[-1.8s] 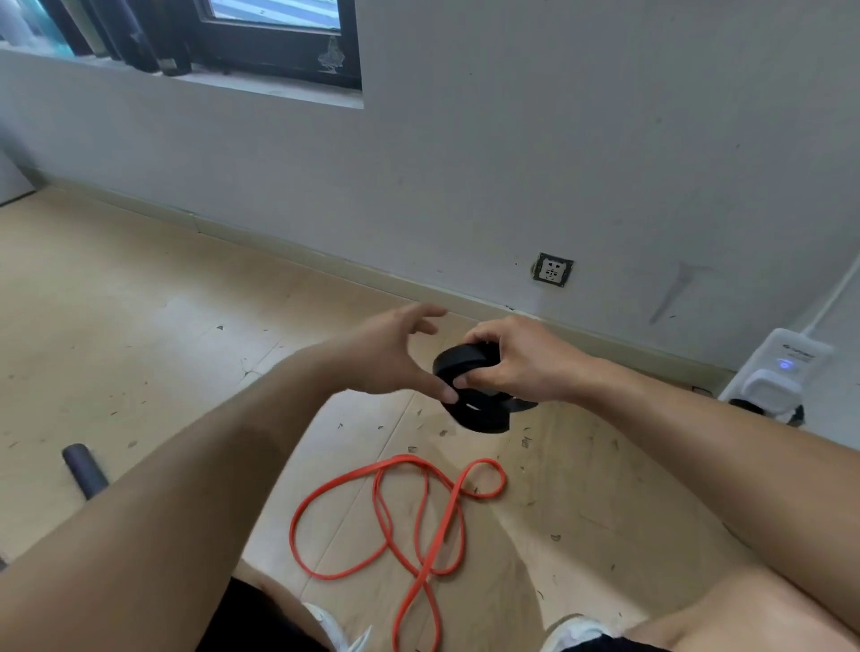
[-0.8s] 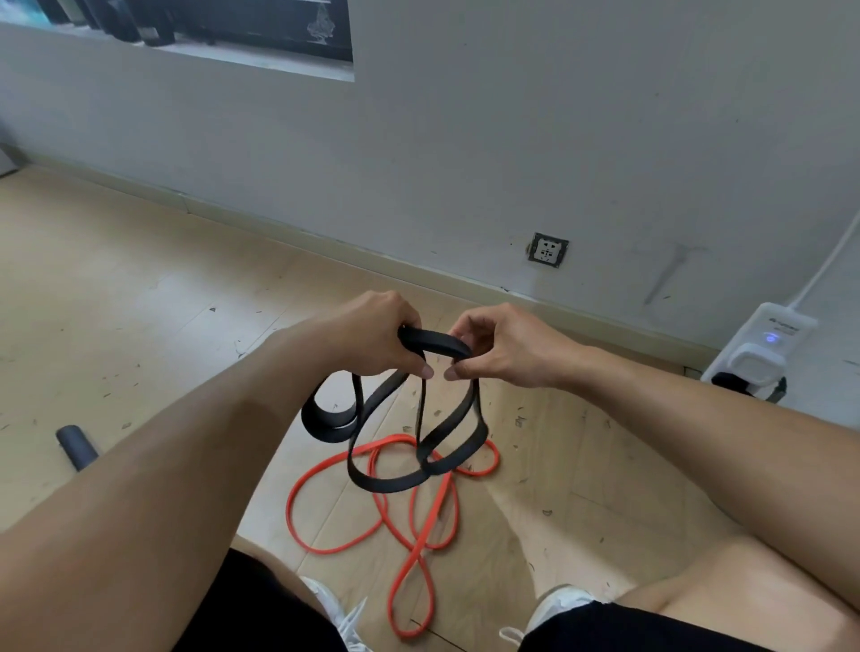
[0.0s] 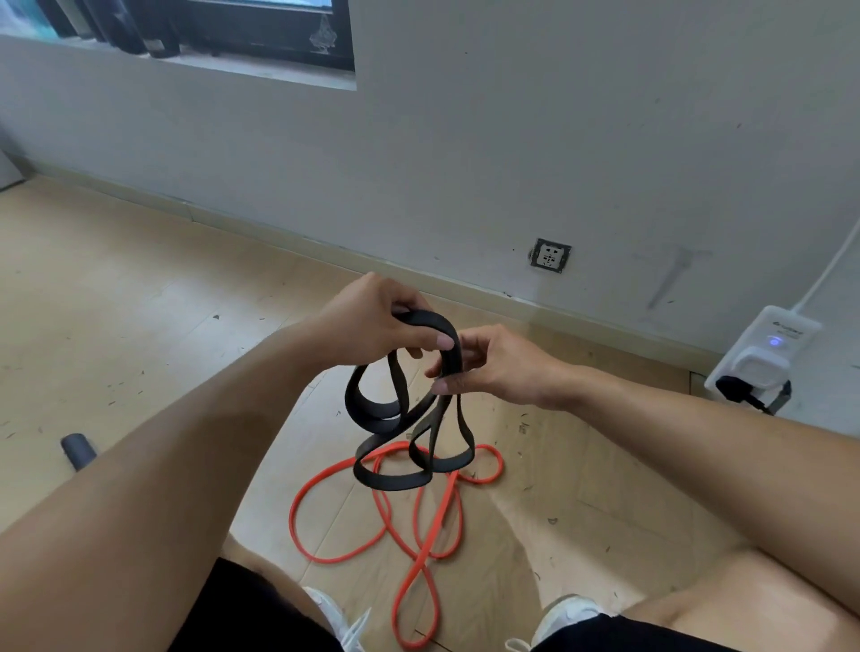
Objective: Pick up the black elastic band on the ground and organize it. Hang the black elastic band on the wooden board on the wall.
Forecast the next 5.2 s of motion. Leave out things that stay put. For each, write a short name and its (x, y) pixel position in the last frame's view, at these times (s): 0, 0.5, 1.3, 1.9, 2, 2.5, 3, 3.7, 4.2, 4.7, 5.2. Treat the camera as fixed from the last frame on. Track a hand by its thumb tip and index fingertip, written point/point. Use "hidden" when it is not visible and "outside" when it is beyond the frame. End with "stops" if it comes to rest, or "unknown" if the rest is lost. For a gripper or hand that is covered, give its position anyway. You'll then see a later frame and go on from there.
black elastic band: (414, 401) (458, 346) (523, 273) (633, 115) (627, 107) outside outside outside outside outside outside
left hand: (453, 342)/(439, 336) (445, 319)/(437, 317) (528, 191)/(504, 175) outside outside outside outside outside outside outside outside
right hand: (440, 392)/(437, 369) (461, 330)/(466, 299) (549, 248)/(574, 216) (634, 107)/(679, 62) (634, 93)/(684, 48) outside outside outside outside outside outside

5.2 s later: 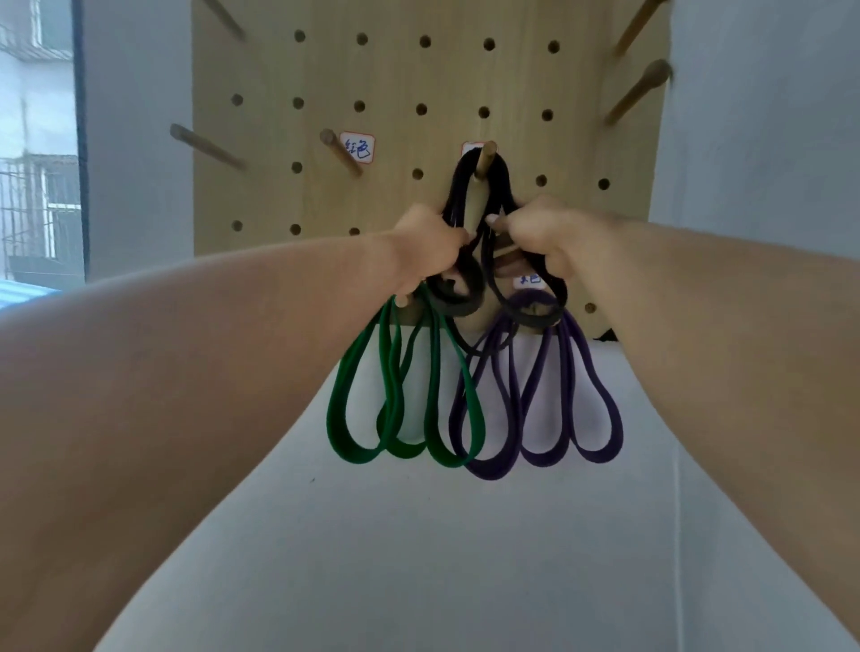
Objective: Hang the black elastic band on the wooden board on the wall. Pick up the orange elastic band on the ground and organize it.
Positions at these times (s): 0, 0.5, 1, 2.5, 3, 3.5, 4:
left hand: (474, 234)/(467, 235) (445, 342)/(441, 276) outside unknown
right hand: (491, 223)/(485, 236) (478, 278)/(517, 284) (349, 628)/(328, 606) outside outside outside outside

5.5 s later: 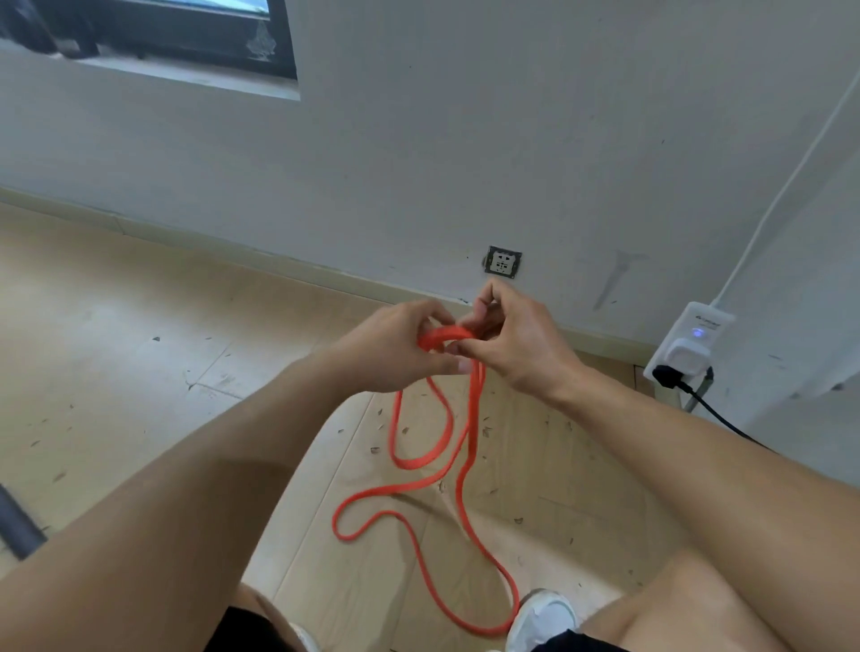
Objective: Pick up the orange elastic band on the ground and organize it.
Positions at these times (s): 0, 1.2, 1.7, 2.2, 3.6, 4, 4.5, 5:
orange elastic band: (450, 450) (463, 442) (449, 410) (436, 413) (436, 362) (428, 362) (434, 385) (429, 379)
left hand: (474, 366)/(455, 334) (477, 359)/(449, 359) (439, 277)/(426, 297) (463, 309)/(449, 310) (435, 253)/(430, 250) (449, 280)/(449, 275) (466, 290)/(466, 283) (448, 281)/(439, 261)
right hand: (450, 348)/(479, 323) (448, 362)/(466, 362) (474, 388)/(481, 374) (452, 360)/(457, 344) (458, 335)/(457, 320) (465, 317)/(469, 291) (424, 357)/(420, 335) (402, 351)/(411, 353)

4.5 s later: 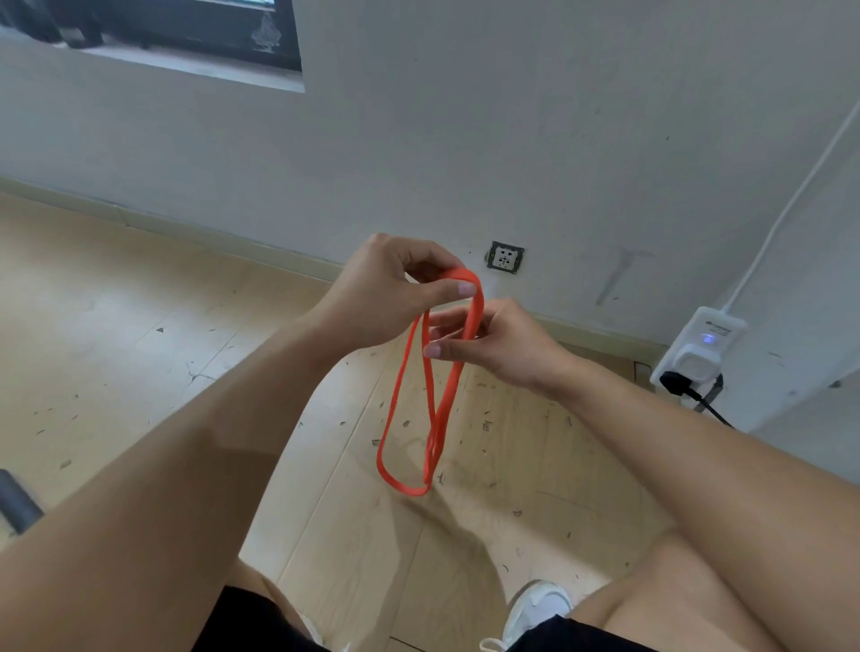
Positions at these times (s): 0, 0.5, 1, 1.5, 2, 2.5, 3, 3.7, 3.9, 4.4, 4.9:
orange elastic band: (437, 376) (432, 370) (468, 352) (450, 407) (433, 416) (414, 411) (413, 418) (431, 378) (428, 382) (434, 390) (427, 350)
left hand: (469, 283)/(470, 276) (452, 273)/(444, 254) (381, 261)/(381, 236) (447, 422)/(438, 358) (437, 411)/(397, 397) (427, 391)/(397, 389) (425, 384)/(405, 371) (429, 357)/(408, 342) (442, 351)/(422, 339) (455, 360)/(434, 334) (434, 293)/(414, 290)
right hand: (427, 348)/(423, 327) (406, 342)/(415, 345) (445, 364)/(452, 348) (433, 414)/(436, 398) (420, 414)/(432, 388) (418, 411)/(410, 396) (408, 409)/(402, 388) (426, 369)/(421, 355) (424, 359)/(428, 340) (432, 370)/(428, 361) (442, 364)/(441, 350)

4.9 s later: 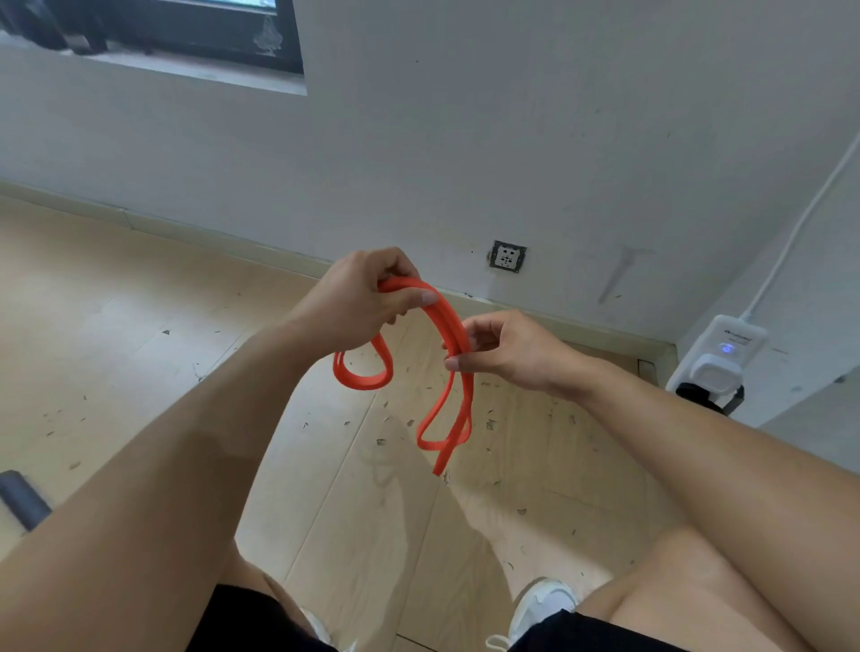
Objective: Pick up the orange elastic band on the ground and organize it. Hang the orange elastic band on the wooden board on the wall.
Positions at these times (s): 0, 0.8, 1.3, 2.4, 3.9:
orange elastic band: (430, 350) (456, 321) (531, 79) outside outside
left hand: (436, 293)/(417, 290) (447, 271)/(442, 270) outside outside outside
right hand: (446, 364)/(444, 350) (476, 281)/(478, 257) outside outside outside

